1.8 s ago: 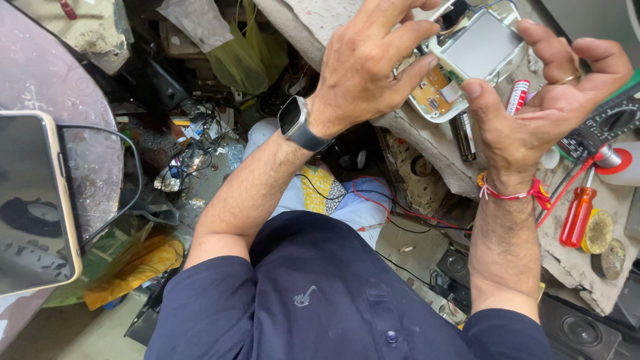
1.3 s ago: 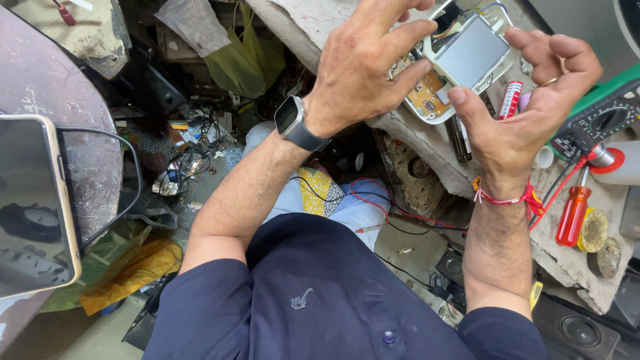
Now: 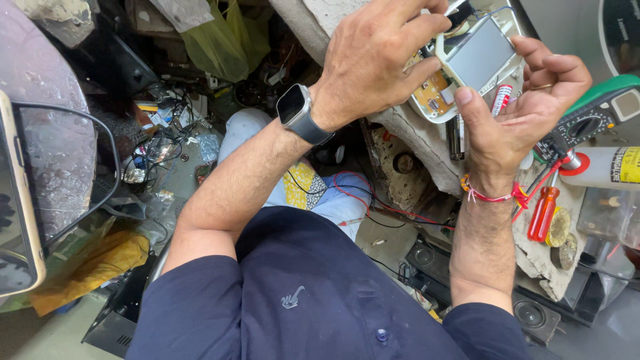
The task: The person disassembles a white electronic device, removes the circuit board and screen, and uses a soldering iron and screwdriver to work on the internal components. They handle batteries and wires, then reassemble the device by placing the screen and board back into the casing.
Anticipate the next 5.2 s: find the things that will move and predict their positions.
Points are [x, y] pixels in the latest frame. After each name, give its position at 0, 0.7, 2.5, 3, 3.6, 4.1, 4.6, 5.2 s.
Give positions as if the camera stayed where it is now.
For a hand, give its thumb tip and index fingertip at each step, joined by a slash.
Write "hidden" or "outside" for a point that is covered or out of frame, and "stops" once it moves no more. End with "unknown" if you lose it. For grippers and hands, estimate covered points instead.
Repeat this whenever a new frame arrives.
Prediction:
grey screen in white plastic frame: [479, 55] [481, 59] [475, 61] [476, 62] [471, 65] [476, 63] [478, 63] [470, 71]
thin white-backed display panel: [454, 7] [458, 13] hidden hidden hidden hidden hidden [407, 57]
left hand: [432, 59]/[443, 26] [434, 77]/[444, 37] [473, 13]/[454, 16] unknown
right hand: [463, 93]/[543, 65] [467, 99]/[558, 74] [451, 98]/[555, 74] [449, 98]/[533, 76] [452, 105]/[525, 70] [457, 106]/[540, 63] [453, 98]/[538, 64] [453, 108]/[529, 80]

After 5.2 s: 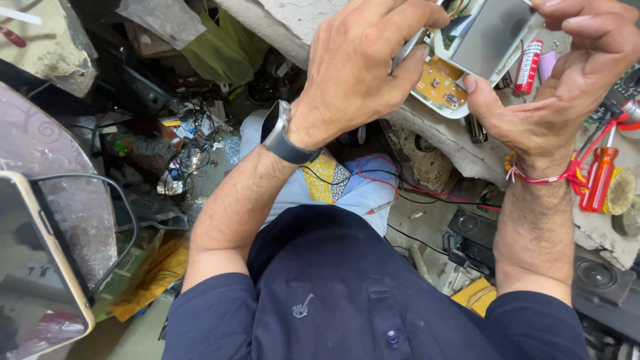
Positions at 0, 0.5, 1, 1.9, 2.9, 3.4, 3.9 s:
grey screen in white plastic frame: [491, 36] [492, 48] [499, 52] [501, 45] [508, 22] outside [458, 1]
thin white-backed display panel: [410, 46] outside outside hidden hidden hidden hidden
left hand: [418, 48]/[436, 21] [413, 86]/[407, 56] [407, 93]/[403, 39] [447, 27]/[475, 10] [464, 69]/[486, 22] [447, 23]/outside [450, 65]/outside
right hand: [477, 81]/[570, 35] [476, 106]/[576, 23] [483, 104]/[569, 37] [471, 90]/[569, 49] unknown

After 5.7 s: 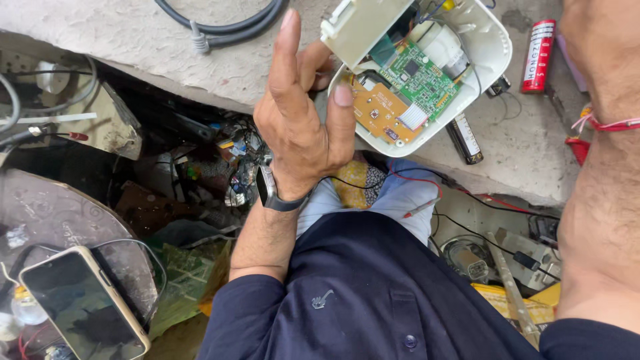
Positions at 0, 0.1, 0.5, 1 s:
grey screen in white plastic frame: [366, 24] [356, 28] [361, 33] [354, 34]
left hand: [340, 77]/[277, 20] [347, 83]/[274, 23] [414, 166]/[294, 40] [406, 156]/[284, 39]

